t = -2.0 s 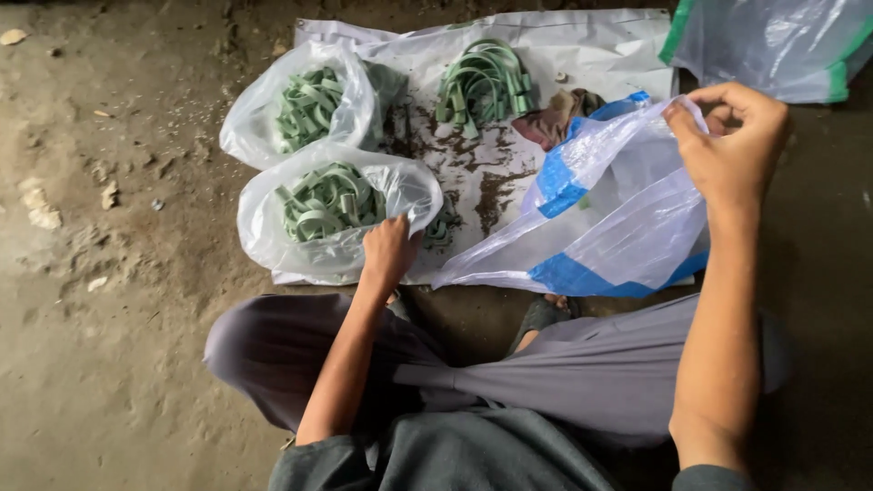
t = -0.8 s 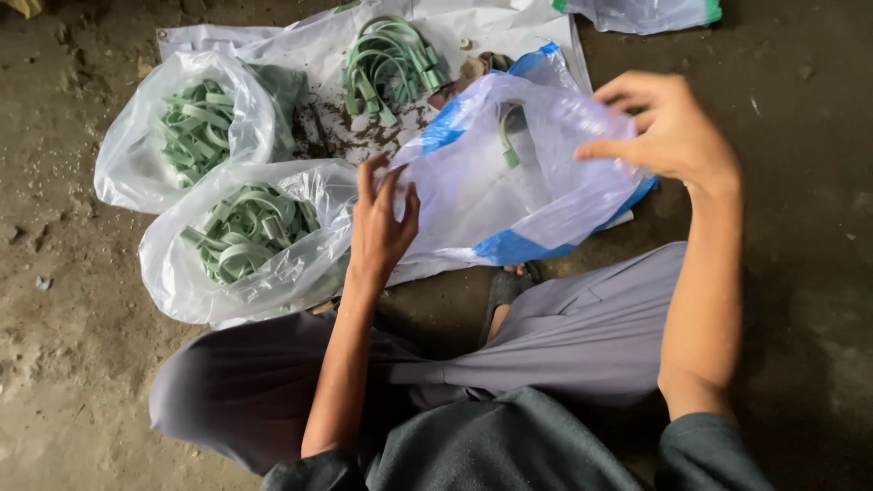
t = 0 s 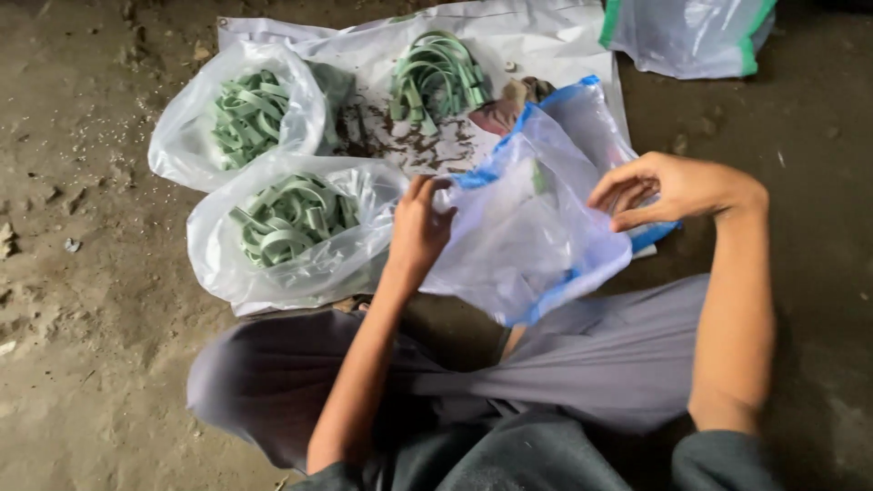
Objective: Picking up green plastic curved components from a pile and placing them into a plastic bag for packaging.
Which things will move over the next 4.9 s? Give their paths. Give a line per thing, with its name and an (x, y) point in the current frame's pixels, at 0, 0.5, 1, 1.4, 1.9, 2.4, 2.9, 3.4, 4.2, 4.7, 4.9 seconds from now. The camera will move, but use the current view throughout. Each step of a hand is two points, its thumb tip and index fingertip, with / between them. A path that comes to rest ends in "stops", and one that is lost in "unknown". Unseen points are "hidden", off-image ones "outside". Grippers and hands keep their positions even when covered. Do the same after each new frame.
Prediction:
translucent bag with blue trim: (525, 225) (499, 238) (491, 230) (504, 226) (502, 230) (503, 223) (504, 225) (508, 217) (562, 222) (557, 203) (518, 229)
green curved plastic handle: hidden hidden (403, 47) (419, 59) (432, 23) outside (484, 95) (464, 236) (554, 176) (528, 170) hidden
left hand: (451, 212)/(451, 185) (439, 193)/(449, 181) (437, 184)/(444, 176) (440, 179)/(450, 171) (443, 185)/(448, 175) (443, 195)/(451, 178) (457, 186)/(454, 150) (448, 192)/(453, 130) (479, 210)/(503, 148) (481, 197)/(493, 143) (450, 192)/(464, 148)
right hand: (613, 227)/(589, 206) (441, 109)/(447, 107) (430, 101)/(442, 91) (466, 86)/(463, 73) (479, 59)/(474, 57) (503, 56)/(509, 44) (592, 144)/(576, 111) (516, 260)/(518, 241) (548, 188)/(556, 171) (525, 207)/(529, 210) (520, 207)/(517, 234)

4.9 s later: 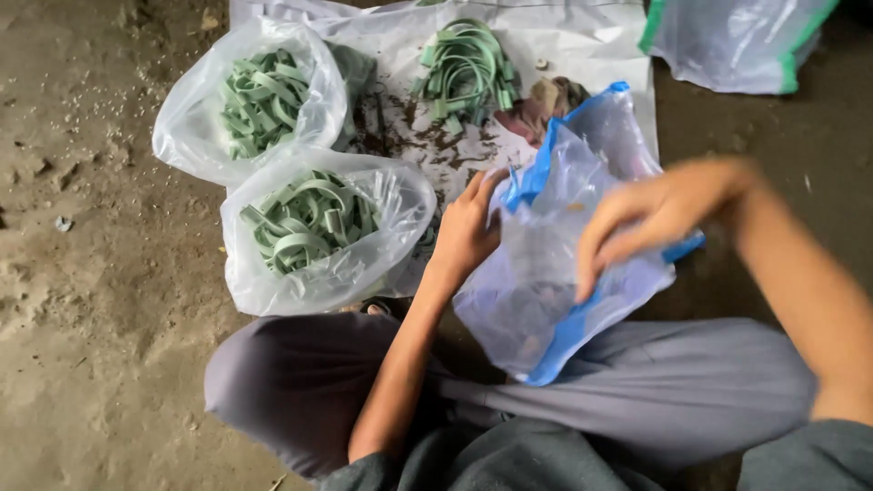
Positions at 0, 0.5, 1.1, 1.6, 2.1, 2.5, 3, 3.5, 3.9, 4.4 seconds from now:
translucent bag with blue trim: (559, 266) (521, 267) (561, 254) (584, 262) (598, 277) (611, 239) (560, 271) (528, 274) (545, 272) (555, 293)
green curved plastic handle: hidden (465, 84) (539, 64) (582, 247) (556, 206) hidden hidden hidden hidden hidden
green curved plastic handle: hidden hidden hidden hidden hidden hidden hidden (470, 73) (466, 39) (742, 253)
left hand: (487, 218)/(508, 173) (469, 214)/(488, 179) (501, 215)/(503, 159) (515, 216)/(510, 155) (523, 235)/(542, 164) (505, 222)/(531, 169) (483, 225)/(492, 169) (480, 226)/(490, 167) (469, 229)/(475, 173) (497, 227)/(502, 168)
right hand: (581, 262)/(571, 288) (468, 121)/(466, 103) (593, 12)/(605, 13) (583, 284)/(589, 274) (554, 221)/(564, 195) (669, 247)/(691, 204) (620, 257)/(578, 261) (466, 109)/(482, 100) (473, 68)/(482, 64) (581, 257)/(580, 173)

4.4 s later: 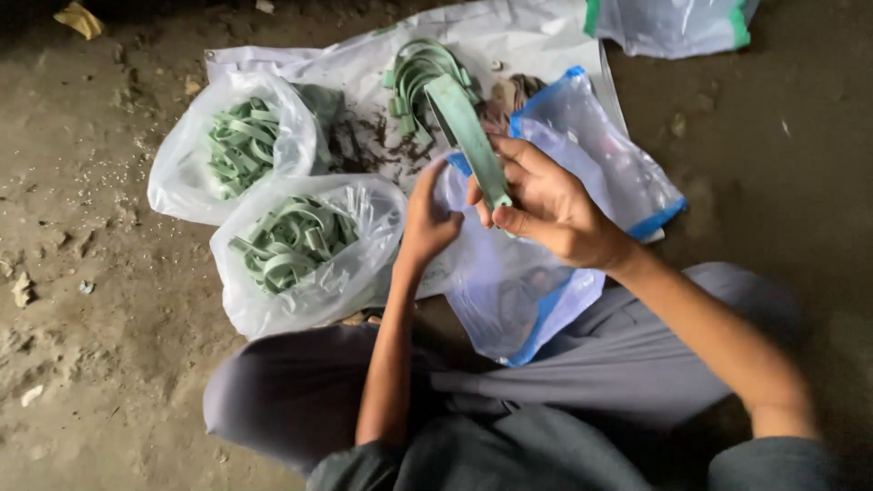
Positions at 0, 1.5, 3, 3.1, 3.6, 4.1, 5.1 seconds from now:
translucent bag with blue trim: (518, 266) (514, 257) (556, 217) (549, 221) (494, 211) (491, 212) (509, 251)
green curved plastic handle: (464, 134) (587, 156) (538, 207) (519, 200) hidden hidden hidden
green curved plastic handle: hidden hidden hidden hidden (402, 70) (434, 80) (510, 127)
left hand: (453, 214)/(445, 159) (436, 224)/(429, 166) (502, 257)/(514, 194) (491, 248)/(502, 181) (440, 226)/(434, 169) (444, 227)/(444, 167) (461, 227)/(458, 159)
right hand: (493, 212)/(477, 138) (496, 259)/(519, 194) (516, 242)/(522, 227) (517, 247)/(519, 237) (443, 91)/(438, 88) (466, 102)/(476, 90) (479, 249)/(496, 201)

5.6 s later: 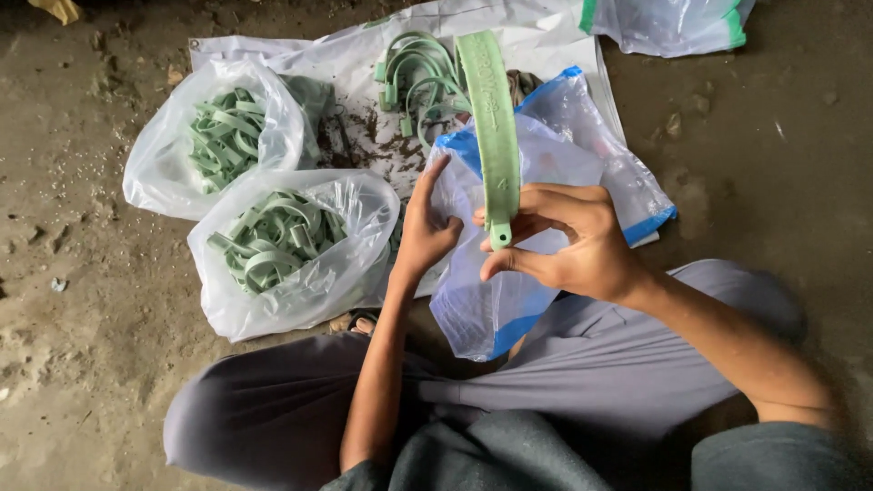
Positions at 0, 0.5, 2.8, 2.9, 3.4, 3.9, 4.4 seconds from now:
translucent bag with blue trim: (505, 245) (508, 236) (649, 142) (631, 155) (607, 211) (568, 221) (536, 237)
green curved plastic handle: (491, 130) (464, 182) hidden hidden hidden hidden hidden
left hand: (455, 223)/(451, 153) (437, 210)/(415, 148) (476, 110)/(527, 10) (495, 153)/(540, 65) (488, 207)/(493, 119) (487, 241)/(496, 186) (477, 251)/(479, 202)
right hand: (471, 265)/(484, 226) (497, 252)/(500, 240) unknown

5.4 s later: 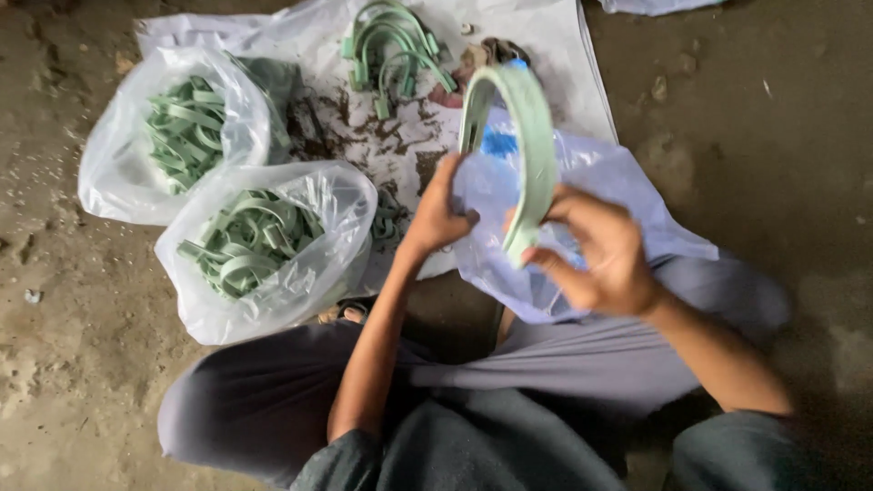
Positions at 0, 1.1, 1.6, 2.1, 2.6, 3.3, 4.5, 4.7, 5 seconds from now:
translucent bag with blue trim: (566, 218) (544, 210) (536, 208) (502, 213) (538, 231) (538, 236) (527, 209) (538, 217) (522, 226)
green curved plastic handle: (525, 123) (501, 193) hidden hidden hidden hidden hidden hidden hidden
green curved plastic handle: (404, 57) (404, 57) (404, 57) (402, 59) (448, 80) (546, 130) (500, 241) (502, 205) hidden
left hand: (483, 214)/(469, 149) (464, 214)/(448, 132) (476, 226)/(467, 153) (456, 219)/(445, 161) (486, 221)/(479, 183) (476, 222)/(472, 163) (457, 208)/(430, 131) (472, 217)/(453, 138) (469, 218)/(447, 134)
right hand: (512, 263)/(520, 238) (524, 258)/(538, 266) (440, 79)/(440, 89) (381, 106)/(394, 103) (452, 188)/(451, 168) (597, 136)/(571, 103) (557, 264)/(500, 227) (531, 242)/(497, 199) (536, 217)/(508, 213)

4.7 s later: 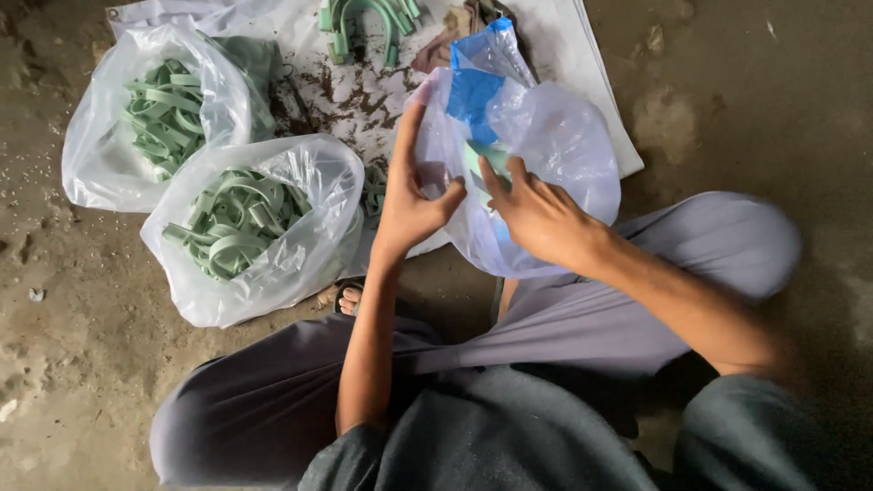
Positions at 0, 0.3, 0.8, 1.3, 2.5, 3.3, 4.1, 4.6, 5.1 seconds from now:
translucent bag with blue trim: (518, 170) (505, 184) (476, 192) (440, 177) (516, 213) (505, 182) (497, 176) (484, 188) (459, 172)
green curved plastic handle: hidden hidden outside outside (537, 140) (495, 96) (469, 204) hidden hidden
left hand: (452, 177)/(422, 91) (451, 180)/(420, 92) (448, 191)/(436, 119) (407, 186)/(389, 122) (497, 179)/(493, 104) (443, 152)/(425, 68) (458, 167)/(453, 81) (465, 174)/(480, 114) (425, 155)/(426, 97)
right hand: (519, 203)/(480, 160) (517, 172)/(489, 170) (339, 53)/(359, 64) (350, 32)/(359, 33) (551, 154)/(535, 156) (601, 118)/(578, 102) (513, 158)/(499, 164) (362, 40)/(379, 37) (356, 32)/(366, 28)

